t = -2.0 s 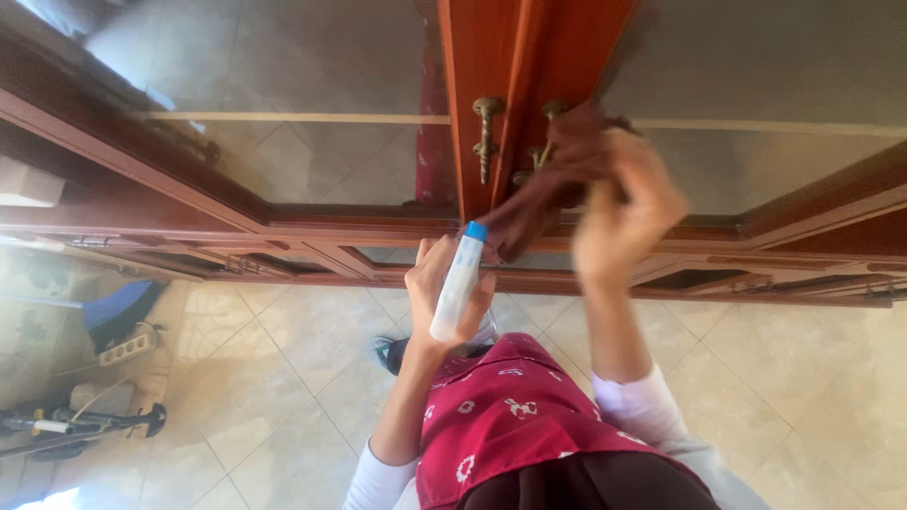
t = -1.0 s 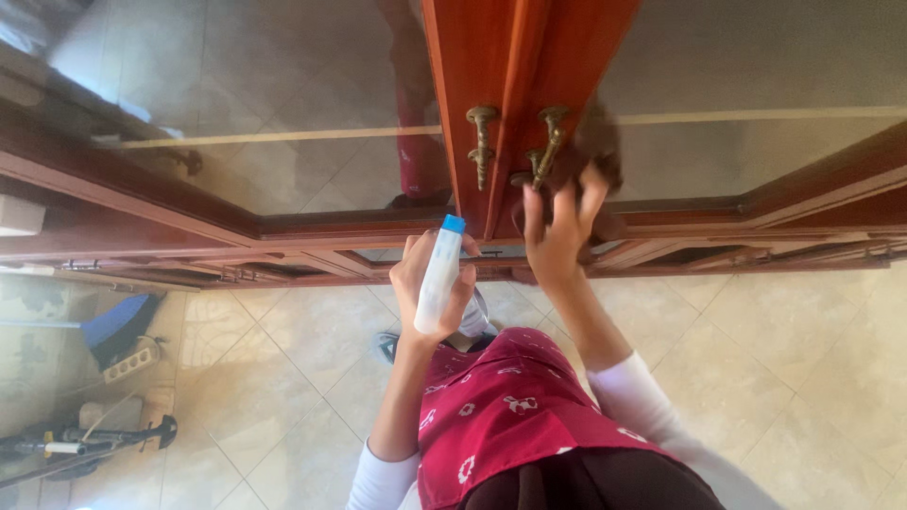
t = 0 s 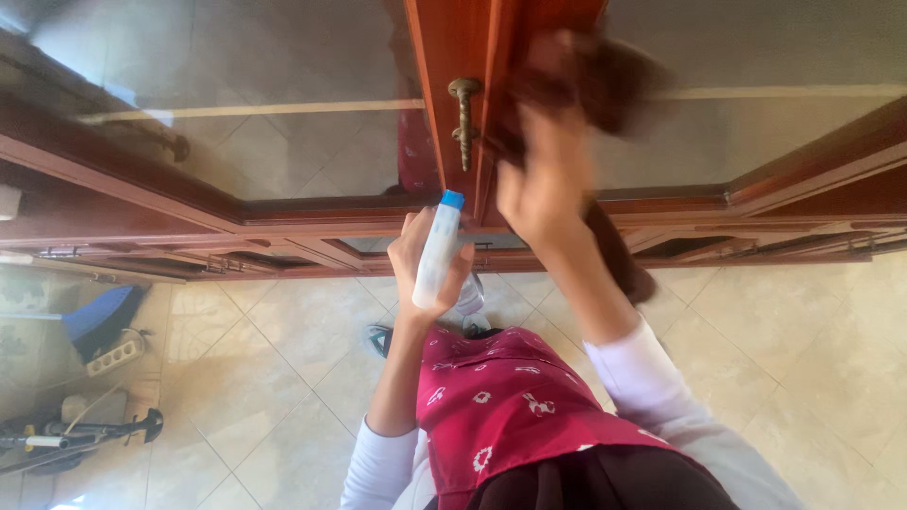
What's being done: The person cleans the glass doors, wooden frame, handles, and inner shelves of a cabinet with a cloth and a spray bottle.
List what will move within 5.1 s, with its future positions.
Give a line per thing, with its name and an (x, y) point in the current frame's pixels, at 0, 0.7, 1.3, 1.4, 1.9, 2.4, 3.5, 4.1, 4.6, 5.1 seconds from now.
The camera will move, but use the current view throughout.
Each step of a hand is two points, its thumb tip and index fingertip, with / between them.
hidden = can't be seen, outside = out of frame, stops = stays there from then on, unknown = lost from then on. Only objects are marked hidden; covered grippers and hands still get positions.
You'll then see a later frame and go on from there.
clear spray bottle with white and blue head: (441, 255) (397, 249) (409, 245) (403, 245) (395, 240) (406, 236) (420, 237) stops
brown cloth: (581, 106) (518, 138) (565, 157) (524, 123) (498, 158) (506, 162) (504, 119) (542, 148) (526, 142) (508, 159)
left hand: (468, 247)/(463, 223) (427, 231)/(418, 208) (439, 238)/(432, 206) (434, 234)/(422, 207) (424, 231)/(417, 204) (439, 227)/(437, 219) (451, 228)/(446, 200) (454, 225)/(446, 204) (442, 218)/(435, 198) (446, 219)/(440, 199)
right hand: (526, 164)/(528, 134) (502, 140)/(526, 107) (484, 141)/(476, 138) (499, 135)/(482, 115) (517, 175)/(514, 125) (512, 171)/(508, 135) (516, 154)/(509, 140) (545, 159)/(551, 111) (560, 134)/(565, 111) (494, 130)/(529, 96)

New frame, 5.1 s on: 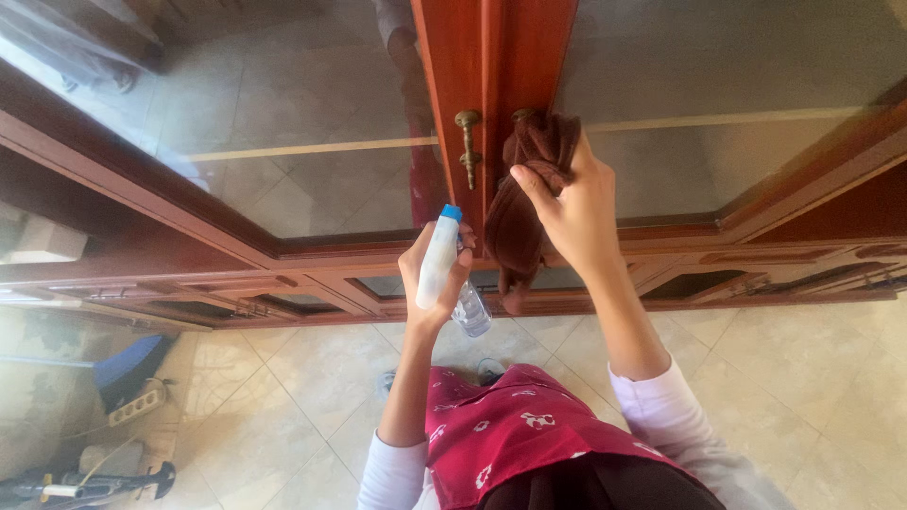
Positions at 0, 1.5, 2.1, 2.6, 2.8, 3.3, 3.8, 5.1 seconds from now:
clear spray bottle with white and blue head: (442, 264) (409, 272) (413, 268) (404, 269) (404, 265) (405, 267) (412, 271) (440, 265)
brown cloth: (524, 191) (473, 191) (520, 185) (487, 191) (455, 161) (454, 178) (464, 207) (534, 240)
left hand: (470, 248)/(463, 231) (432, 259)/(423, 243) (433, 259)/(431, 238) (422, 259)/(419, 242) (428, 252)/(422, 236) (427, 254)/(423, 240) (433, 267)/(430, 250) (470, 265)/(469, 251)
right hand: (510, 167)/(540, 136) (502, 179)/(497, 162) (528, 180)/(540, 166) (489, 180)/(512, 159) (463, 163)/(478, 139) (469, 143)/(473, 122) (477, 224)/(495, 242) (513, 244)/(518, 232)

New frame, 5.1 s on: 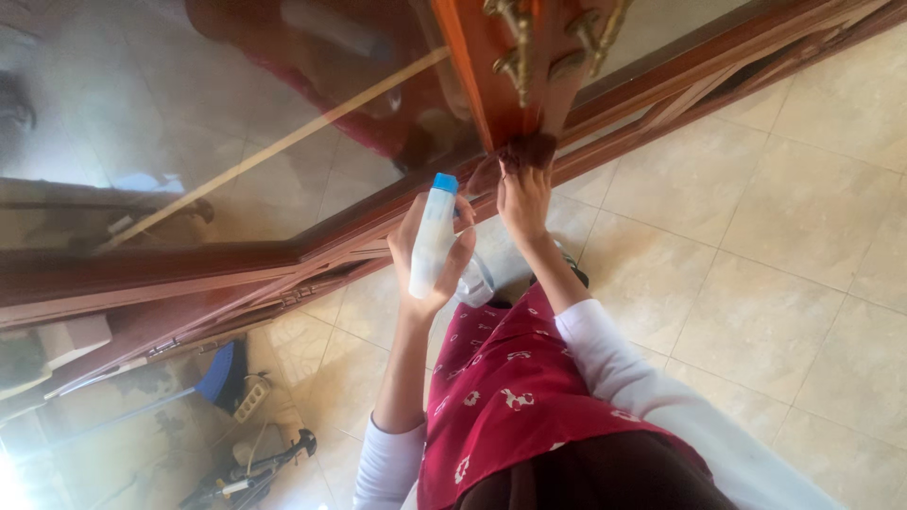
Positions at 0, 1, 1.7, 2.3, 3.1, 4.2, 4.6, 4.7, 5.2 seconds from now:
clear spray bottle with white and blue head: (438, 242) (441, 235) (415, 259) (393, 269) (373, 262) (202, 166) (196, 137) stops
brown cloth: (522, 154) (520, 96) (475, 123) (462, 130) (443, 65) (348, 12) outside outside outside
left hand: (472, 230)/(463, 212) (463, 218)/(455, 204) (437, 238)/(426, 227) (412, 247)/(400, 235) (392, 241)/(382, 226) (243, 129)/(240, 91) (226, 87)/(223, 42) (227, 83)/(224, 42) (230, 92)/(231, 42)
right hand: (500, 168)/(500, 152) (493, 130)/(517, 84) (438, 164)/(462, 119) (437, 148)/(462, 104) (418, 121)/(425, 78) outside outside outside outside

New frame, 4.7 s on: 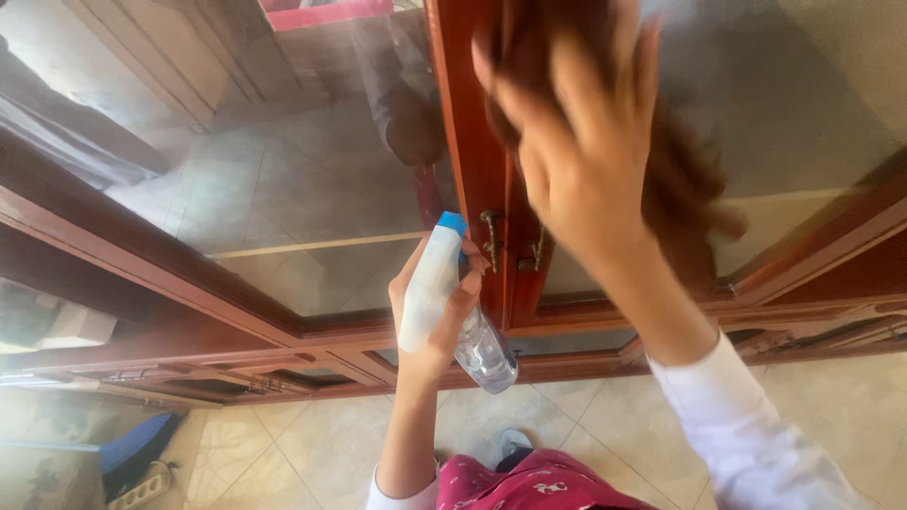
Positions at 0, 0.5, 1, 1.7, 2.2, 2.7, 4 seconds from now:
clear spray bottle with white and blue head: (441, 295) (447, 297) (451, 291) (504, 281) (532, 276) (483, 329) outside
brown cloth: (645, 142) (583, 168) (549, 227) (623, 237) (673, 128) (749, 99) (272, 94)
left hand: (478, 275)/(471, 248) (483, 283)/(478, 250) (490, 288)/(493, 255) (536, 285)/(542, 237) (583, 274)/(561, 219) (535, 338)/(519, 235) outside
right hand: (537, 128)/(512, 96) (575, 77)/(556, 71) (532, 225)/(533, 211) (597, 209)/(662, 142) outside outside outside

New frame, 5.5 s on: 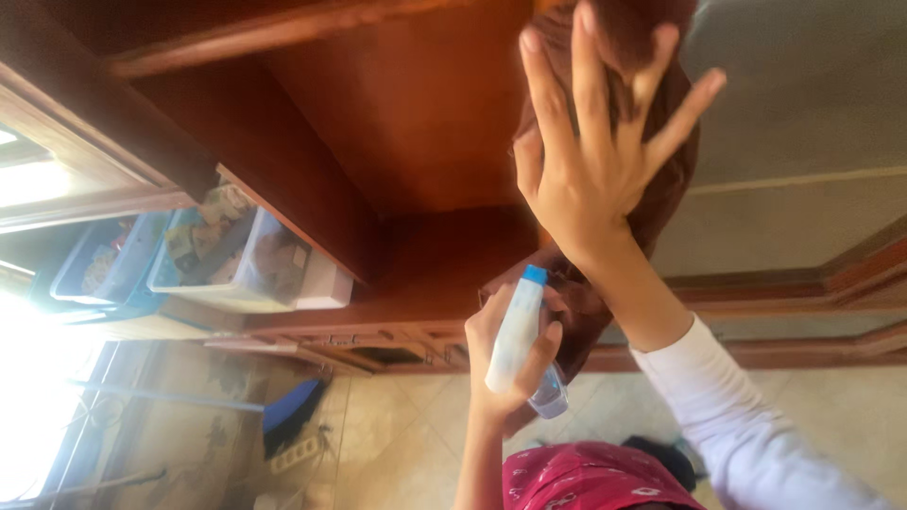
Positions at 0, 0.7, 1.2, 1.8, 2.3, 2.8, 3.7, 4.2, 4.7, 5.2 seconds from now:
clear spray bottle with white and blue head: (522, 337) (558, 357) (540, 334) (533, 302) (517, 290) (510, 298) (612, 281) (639, 275) (663, 275) (667, 270)
brown cloth: (624, 156) (609, 320) (598, 306) (558, 213) (578, 248) (550, 172) (681, 166) (687, 244) (802, 153) (730, 258)
left hand: (552, 328)/(548, 299) (590, 355)/(578, 328) (566, 333)/(561, 309) (564, 300)/(560, 277) (547, 294)/(544, 279) (537, 303)/(543, 272) (640, 286)/(637, 257) (669, 277)/(664, 256) (694, 276)/(685, 250) (696, 272)/(690, 248)
right hand: (548, 123)/(529, 59) (557, 305)/(552, 288) (566, 295)/(563, 275) (566, 187)/(591, 157) (562, 252)/(571, 234) (587, 88)/(579, 42) (737, 93)/(775, 35) (638, 240)/(691, 216) (767, 160)/(886, 73) (691, 249)/(744, 228)

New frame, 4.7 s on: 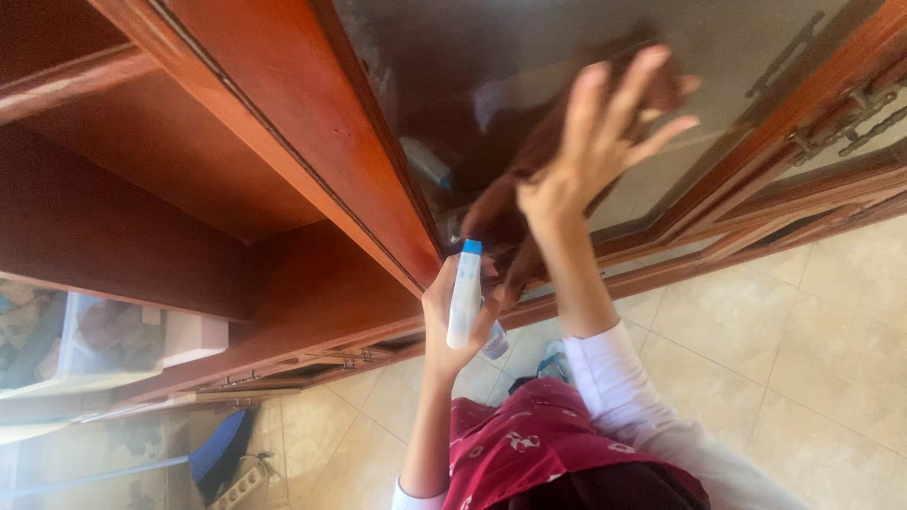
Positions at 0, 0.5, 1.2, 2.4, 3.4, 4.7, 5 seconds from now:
clear spray bottle with white and blue head: (468, 297) (474, 289) (501, 280) (536, 264) (564, 237) (730, 94) (728, 39)
brown cloth: (546, 163) (561, 238) (607, 203) (607, 210) (625, 123) outside outside
left hand: (495, 292)/(484, 267) (501, 284)/(491, 260) (533, 272)/(522, 244) (563, 260)/(557, 237) (597, 236)/(593, 198) (797, 78)/(765, 47) (805, 7)/outside
right hand: (521, 172)/(592, 74) (528, 235)/(566, 207) (597, 194)/(664, 133) (571, 217)/(603, 178) (610, 75)/outside outside outside

